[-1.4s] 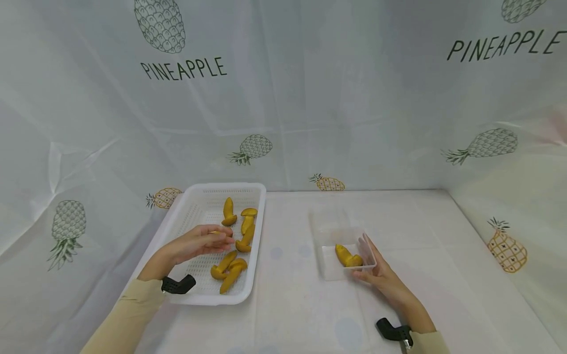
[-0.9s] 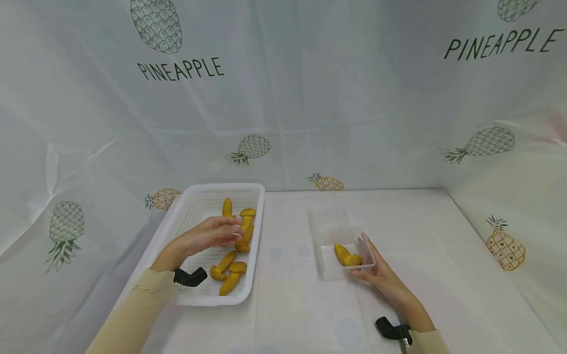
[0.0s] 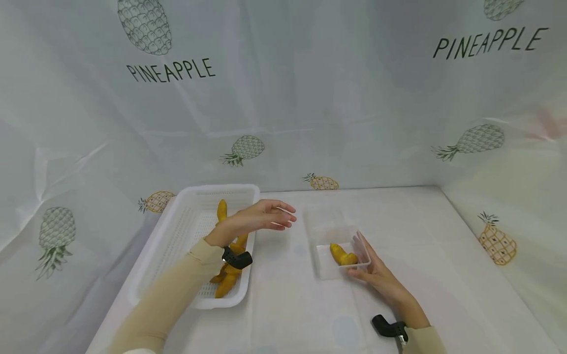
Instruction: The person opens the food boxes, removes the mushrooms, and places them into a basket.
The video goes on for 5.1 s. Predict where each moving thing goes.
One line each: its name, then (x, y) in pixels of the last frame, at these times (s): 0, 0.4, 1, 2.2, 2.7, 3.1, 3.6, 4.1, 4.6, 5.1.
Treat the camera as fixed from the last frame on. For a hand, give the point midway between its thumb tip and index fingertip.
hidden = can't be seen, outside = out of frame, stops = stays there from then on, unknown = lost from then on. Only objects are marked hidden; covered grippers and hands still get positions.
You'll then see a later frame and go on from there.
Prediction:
yellow mushroom: (343, 256) (343, 256) (343, 256) (348, 257) (348, 257) (348, 256) (347, 255) (345, 245) (334, 224) (306, 205)
left hand: (292, 219) (323, 223) (353, 244) (358, 267) (356, 266) (355, 267) (355, 266) (354, 252) (340, 226) (309, 206)

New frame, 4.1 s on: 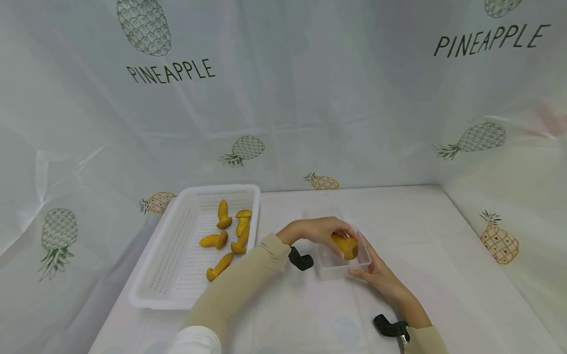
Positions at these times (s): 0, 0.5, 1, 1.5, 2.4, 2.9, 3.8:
yellow mushroom: (346, 245) (334, 224) (306, 205) (278, 201) (230, 211) (206, 232) (190, 249)
left hand: (355, 252) (341, 226) (309, 206) (279, 200) (229, 211) (205, 230) (194, 244)

